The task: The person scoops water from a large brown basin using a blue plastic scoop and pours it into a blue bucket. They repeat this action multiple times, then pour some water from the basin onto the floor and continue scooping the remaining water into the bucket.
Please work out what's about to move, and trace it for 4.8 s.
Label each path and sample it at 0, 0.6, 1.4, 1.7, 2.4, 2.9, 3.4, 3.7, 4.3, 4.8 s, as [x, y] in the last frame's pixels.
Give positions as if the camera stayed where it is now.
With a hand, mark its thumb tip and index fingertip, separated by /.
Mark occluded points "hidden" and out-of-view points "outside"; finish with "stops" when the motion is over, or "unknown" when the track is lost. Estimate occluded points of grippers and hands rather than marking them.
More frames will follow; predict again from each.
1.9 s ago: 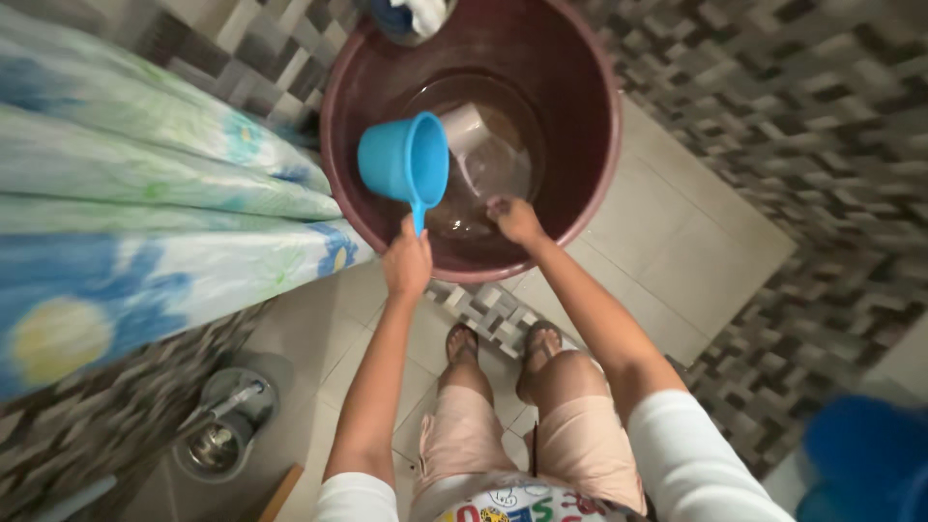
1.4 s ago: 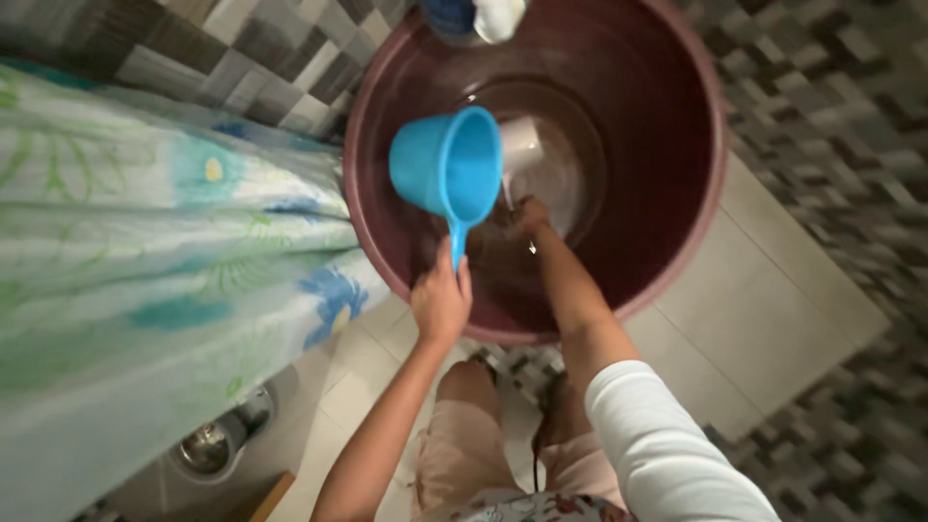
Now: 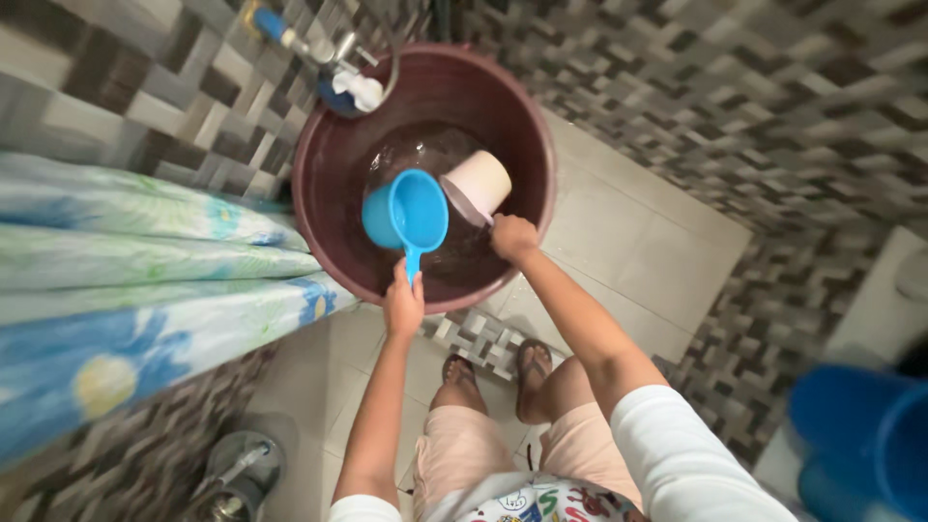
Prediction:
blue plastic scoop: [406, 215] [431, 228] [655, 251] [756, 325] outside outside outside [884, 350] [536, 224] [466, 191]
pale pink plastic scoop: [477, 187] [521, 116] outside outside hidden hidden hidden hidden hidden hidden
left hand: [418, 272]/[407, 257] [441, 287]/[425, 269] [610, 309]/[609, 289] [705, 375]/[703, 355] outside outside outside/[886, 506] [799, 442]/[791, 404] [530, 340]/[528, 333] [416, 288]/[407, 282]
right hand: [494, 230]/[499, 229] [549, 193]/[557, 160] [857, 328]/[915, 289] outside unknown

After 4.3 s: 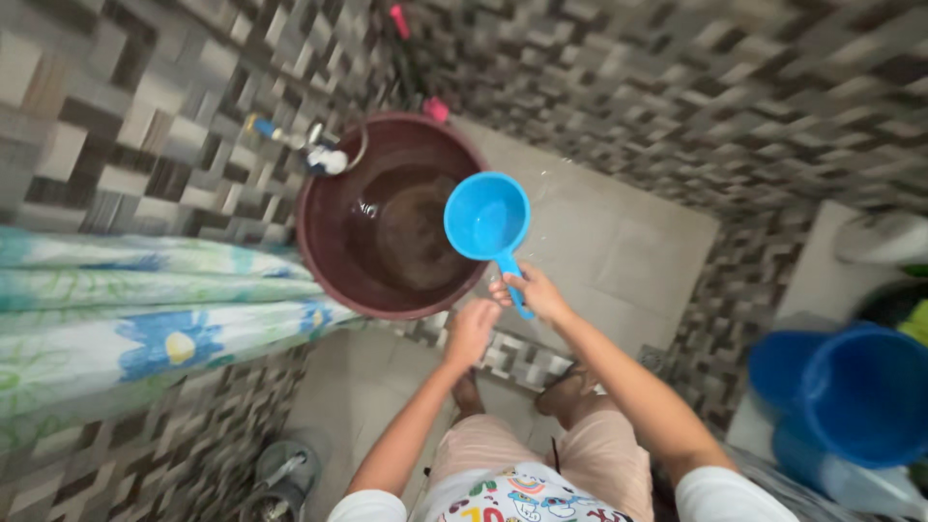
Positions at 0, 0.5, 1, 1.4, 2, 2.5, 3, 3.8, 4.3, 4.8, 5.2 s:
blue plastic scoop: [487, 220] [449, 211] [448, 253] [394, 268] [461, 199] [780, 332] [844, 410] outside [683, 225] [471, 220] [450, 261]
left hand: [492, 311]/[492, 308] [411, 292]/[405, 289] [410, 299]/[405, 297] [408, 299]/[405, 296] [435, 307]/[431, 295] [437, 314]/[436, 299] [475, 341]/[475, 327] [461, 330]/[460, 317] [424, 318]/[420, 304] [415, 308]/[410, 305] [404, 308]/[398, 305]
right hand: [507, 274]/[499, 273] [463, 243]/[468, 240] [443, 274]/[448, 274] [412, 271]/[426, 279] [495, 255]/[487, 252] [758, 384]/[752, 381] [844, 414]/[846, 416] [908, 458]/[917, 466] [682, 300]/[692, 276] [480, 252]/[486, 244] [438, 280]/[444, 280]

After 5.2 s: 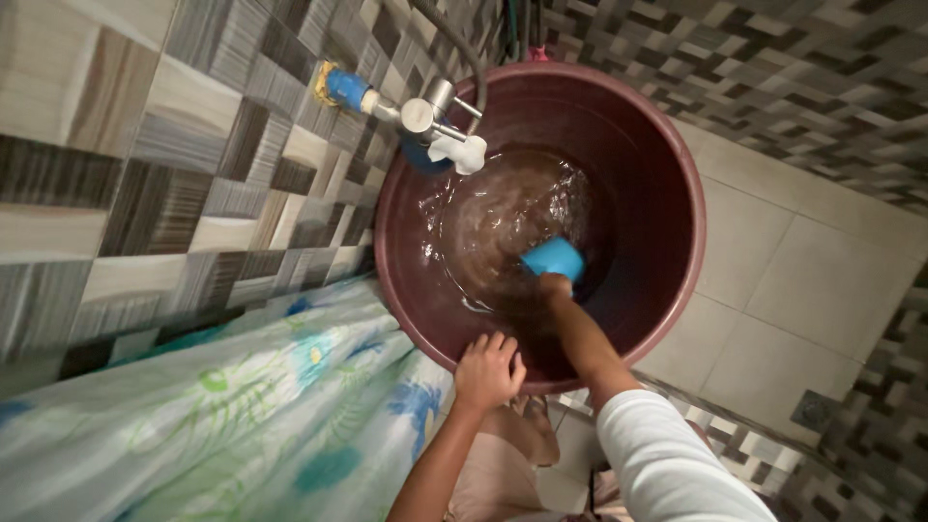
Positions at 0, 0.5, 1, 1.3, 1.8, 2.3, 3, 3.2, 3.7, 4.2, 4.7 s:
blue plastic scoop: [552, 261] [474, 268] [696, 284] outside outside outside outside outside [616, 246] [568, 278] [479, 302]
left hand: [519, 357]/[510, 352] [512, 354]/[506, 351] [564, 384]/[557, 364] [601, 414]/[597, 391] [649, 420]/[646, 399] [640, 429]/[640, 408] [593, 415]/[594, 391] [558, 404]/[553, 376] [522, 387]/[511, 380] [498, 392]/[492, 390] [494, 390]/[489, 389]
right hand: [537, 286]/[544, 284] [514, 284]/[514, 285] [763, 378]/[734, 358] outside outside outside outside outside [636, 308]/[651, 296] [551, 320]/[559, 313] [512, 311]/[515, 317]

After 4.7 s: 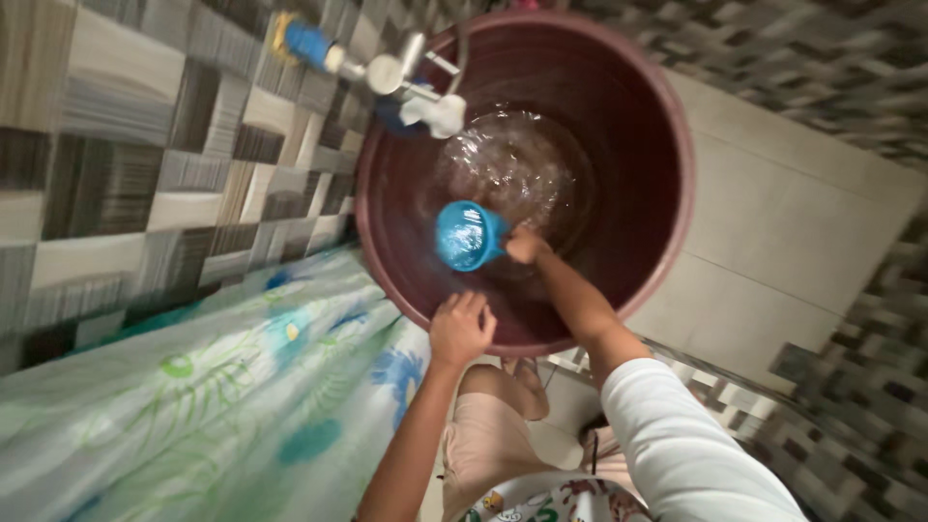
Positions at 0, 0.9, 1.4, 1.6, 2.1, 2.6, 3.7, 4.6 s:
blue plastic scoop: [470, 236] outside outside outside outside outside [568, 205] [484, 211]
left hand: [487, 307]/[482, 308] [536, 337]/[537, 311] [554, 348]/[557, 328] [557, 352]/[560, 331] [556, 352]/[557, 332] [528, 336]/[527, 311] [487, 318]/[482, 313] [488, 302]/[481, 305]
right hand: [502, 242]/[506, 249] outside outside outside outside outside [561, 250]/[570, 242] [553, 252]/[538, 247]

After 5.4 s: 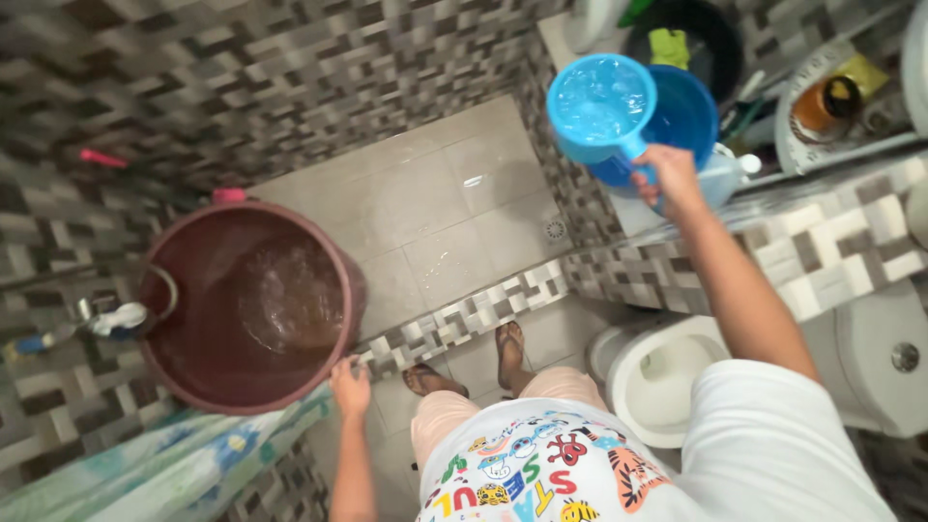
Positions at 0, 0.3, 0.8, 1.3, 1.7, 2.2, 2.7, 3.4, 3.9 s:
blue plastic scoop: [602, 107] [675, 119] [732, 112] [812, 51] [576, 47] [311, 261] [362, 272] [297, 354] [294, 292]
left hand: [366, 363]/[356, 350] [373, 358]/[363, 345] [380, 357]/[371, 344] [376, 365]/[365, 354] [363, 385]/[350, 371] [328, 396]/[320, 390] [321, 404]/[315, 401] [322, 404]/[319, 401] [340, 390]/[323, 380]
right hand: [639, 158]/[634, 159] [698, 141]/[702, 150] [731, 137]/[742, 136] [788, 104]/[792, 112] [606, 125]/[606, 111] [363, 275]/[363, 268] [383, 301]/[386, 291] [330, 335]/[334, 337] [368, 303]/[354, 300]

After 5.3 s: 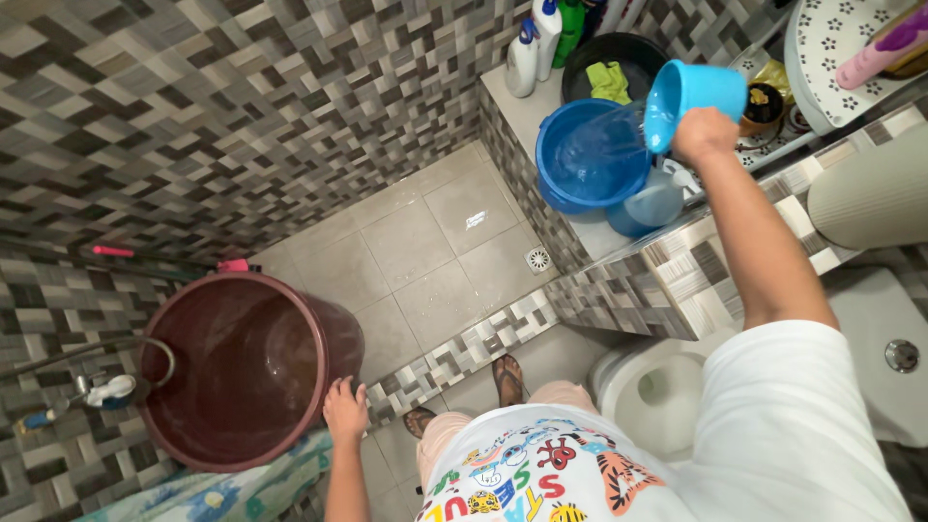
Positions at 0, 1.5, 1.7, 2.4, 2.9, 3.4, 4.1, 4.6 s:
blue plastic scoop: [693, 103] [336, 294] [367, 308] [309, 376] [274, 359] [421, 207] [668, 152] [763, 91]
left hand: [365, 381]/[349, 369] [327, 436]/[318, 432] [328, 443]/[320, 437] [331, 445]/[327, 439] [337, 426]/[327, 426] [385, 394]/[373, 387] [401, 405]/[391, 393] [404, 411]/[396, 399]
right hand: [686, 136]/[692, 133] [373, 306]/[365, 292] [391, 333]/[393, 322] [337, 363]/[344, 365] [334, 359]/[328, 357] [484, 238]/[477, 236] [683, 165]/[691, 170] [744, 137]/[755, 133]

